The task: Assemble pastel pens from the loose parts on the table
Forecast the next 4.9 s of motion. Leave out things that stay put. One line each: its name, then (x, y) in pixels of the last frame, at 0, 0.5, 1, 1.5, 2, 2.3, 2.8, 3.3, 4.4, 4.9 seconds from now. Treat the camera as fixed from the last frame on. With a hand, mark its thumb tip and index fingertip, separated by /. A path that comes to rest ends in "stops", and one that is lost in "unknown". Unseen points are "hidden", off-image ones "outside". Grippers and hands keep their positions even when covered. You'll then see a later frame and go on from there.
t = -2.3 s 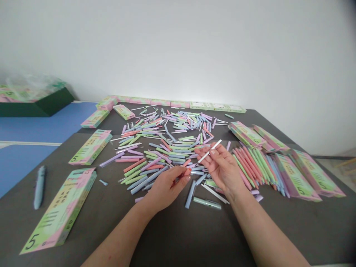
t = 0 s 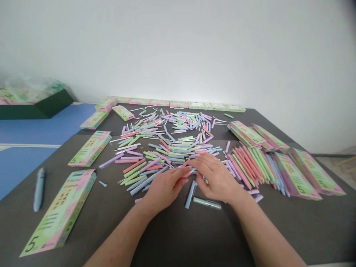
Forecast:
white pen refill: (188, 173) (179, 157) (174, 154) (170, 152) (169, 150) (169, 153) (172, 155) (174, 157) stops
coral pink pen body: (180, 179) (174, 167) (171, 164) (169, 163) (167, 163) (168, 165) (170, 167) (171, 168) stops
left hand: (185, 179)/(190, 171) (178, 168)/(179, 159) (176, 164)/(177, 157) (174, 163)/(173, 156) (172, 163)/(171, 156) (171, 166)/(172, 158) (173, 168)/(175, 163) (174, 169)/(176, 164) stops
right hand: (200, 174)/(188, 163) (209, 157)/(199, 153) (187, 167)/(183, 164) (212, 155)/(203, 150) (192, 143)/(187, 135) (186, 144)/(185, 137) (192, 135)/(190, 132) (192, 131)/(191, 128) (194, 133)/(192, 135) (198, 132)/(194, 127)

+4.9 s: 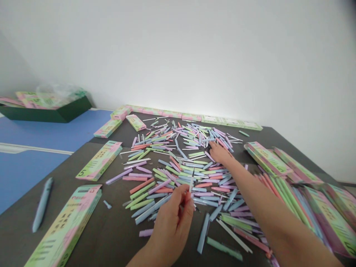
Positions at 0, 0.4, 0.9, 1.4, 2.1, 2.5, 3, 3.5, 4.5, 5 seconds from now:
left hand: (191, 202)/(193, 195) (191, 202)/(192, 193) (190, 200)/(192, 191) (190, 197)/(190, 187) (194, 202)/(195, 194) stops
right hand: (211, 149)/(207, 143) (208, 150)/(205, 149) (209, 151)/(206, 152) (211, 153)/(208, 152) (211, 154)/(204, 151) (204, 158)/(199, 157) (204, 158)/(200, 158) (210, 151)/(207, 150) (220, 156)/(211, 148) (208, 148)/(209, 144)

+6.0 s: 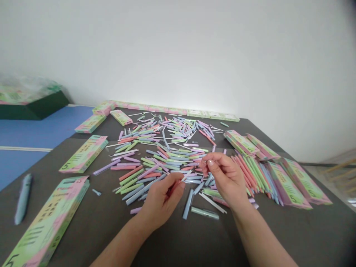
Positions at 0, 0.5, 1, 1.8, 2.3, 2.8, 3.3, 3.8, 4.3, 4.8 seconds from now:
white pen refill: (186, 176) (191, 182) (191, 182) (186, 176) (170, 160) (176, 165) (181, 168) (189, 176) (190, 177) hidden
coral pink pen body: (177, 185) (180, 189) (180, 190) (177, 184) (167, 172) (171, 175) (176, 178) (180, 183) (181, 184) (178, 186)
coral pink pen grip section: hidden hidden hidden hidden hidden (187, 169) (200, 159) (214, 158) (209, 162) (196, 173)
small metal pen spring: (204, 163) (201, 173) (200, 176) (191, 172) (173, 153) (180, 156) (185, 161) (196, 170) (196, 172) hidden
left hand: (182, 185)/(184, 184) (186, 189)/(189, 190) (186, 190)/(189, 190) (181, 182)/(186, 183) (170, 169)/(175, 167) (175, 172)/(179, 166) (181, 176)/(186, 174) (184, 183)/(188, 180) (185, 184)/(190, 182) (187, 187)/(190, 181)
right hand: (209, 162)/(203, 161) (209, 171)/(202, 170) (207, 174)/(199, 173) (199, 172)/(192, 167) (202, 164)/(196, 162) (192, 170)/(189, 171) (200, 163)/(198, 162) (212, 162)/(216, 151) (208, 168)/(212, 156) (194, 178)/(197, 170)

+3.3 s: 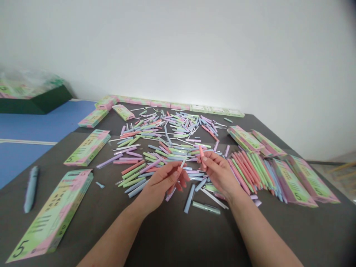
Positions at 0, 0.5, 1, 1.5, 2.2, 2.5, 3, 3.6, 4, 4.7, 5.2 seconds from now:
white pen refill: (183, 163) (191, 171) (192, 172) hidden hidden hidden hidden hidden hidden hidden hidden
coral pink pen body: (178, 173) (182, 178) (183, 179) (180, 180) (177, 180) (180, 179) (179, 178) stops
coral pink pen grip section: (202, 154) (217, 153) (212, 157) (198, 168) (197, 173) (197, 174) (195, 172) stops
small metal pen spring: (187, 156) (198, 165) (198, 167) hidden hidden hidden hidden hidden hidden hidden hidden
left hand: (183, 170)/(188, 169) (185, 177)/(190, 175) (186, 179)/(191, 177) (188, 182)/(192, 176) (184, 181)/(190, 175) (184, 182)/(192, 176) (181, 179)/(187, 175) (180, 178)/(185, 173) stops
right hand: (203, 158)/(201, 157) (215, 157)/(219, 146) (210, 163)/(215, 151) (196, 173)/(199, 165) (194, 178)/(194, 175) (192, 176)/(195, 180) (199, 174)/(196, 168) (200, 175)/(197, 165) (197, 170)/(203, 183) (195, 172)/(197, 181) (194, 175)/(189, 172)

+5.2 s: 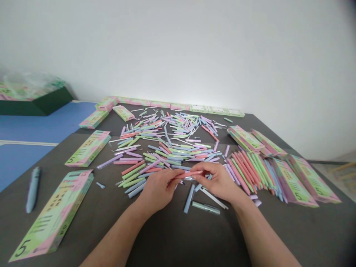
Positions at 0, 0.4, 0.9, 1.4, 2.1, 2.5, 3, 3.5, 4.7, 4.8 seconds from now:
coral pink pen body: (179, 177) (180, 174) (169, 161) (169, 163) (169, 164) (169, 164) (224, 152) (236, 164) stops
coral pink pen grip section: (192, 173) (192, 172) (186, 164) (184, 170) (184, 170) (185, 172) (233, 164) (245, 176) (243, 179) (243, 179)
pink pen body: hidden hidden hidden hidden hidden hidden hidden hidden (195, 163) (189, 168)
left hand: (179, 178)/(184, 173) (178, 177)/(183, 171) (167, 161)/(164, 153) (166, 160)/(164, 154) (167, 159)/(161, 155) (171, 163)/(164, 154) (164, 163)/(159, 153) (165, 163)/(161, 155) (176, 170)/(174, 158) (180, 174)/(179, 161)
right hand: (193, 175)/(189, 172) (192, 173)/(190, 173) (192, 168)/(193, 168) (189, 175)/(187, 174) (189, 173)/(186, 174) (188, 175)/(186, 176) (231, 159)/(234, 165) (242, 163)/(249, 171) (197, 166)/(194, 164) (191, 171)/(188, 169)

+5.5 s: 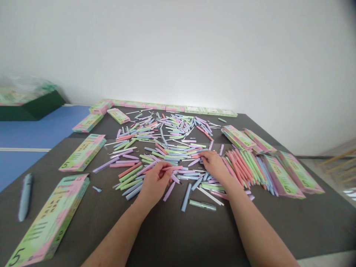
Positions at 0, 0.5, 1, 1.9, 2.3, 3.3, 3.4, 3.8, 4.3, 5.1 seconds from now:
pink pen body: (173, 168) (173, 168) (173, 168) (174, 172) (174, 172) (174, 173) (174, 173) (173, 175) (173, 176) (174, 181)
coral pen barrel piece: (196, 156) (197, 156) (208, 147) (193, 161) (188, 166) (188, 166) (188, 166) (188, 166) hidden hidden
light blue pen barrel: hidden hidden (199, 164) (190, 175) (190, 175) (190, 175) (190, 175) (190, 175) hidden hidden
pink pen grip section: hidden hidden hidden hidden (204, 149) (194, 149) (194, 149) (192, 154) (188, 165) (181, 167)
left hand: (174, 170)/(174, 169) (173, 169)/(174, 169) (173, 169)/(173, 169) (173, 174)/(174, 172) (172, 175)/(175, 173) (173, 175)/(175, 174) (173, 175)/(175, 174) (171, 177)/(174, 175) (173, 175)/(176, 173) (172, 167)/(172, 166)
right hand: (204, 158)/(198, 156) (200, 158)/(195, 157) (207, 151)/(205, 150) (194, 164)/(195, 166) (205, 153)/(198, 152) (197, 150)/(194, 151) (196, 151)/(195, 151) (194, 154)/(191, 158) (192, 165)/(189, 170) (194, 169)/(186, 163)

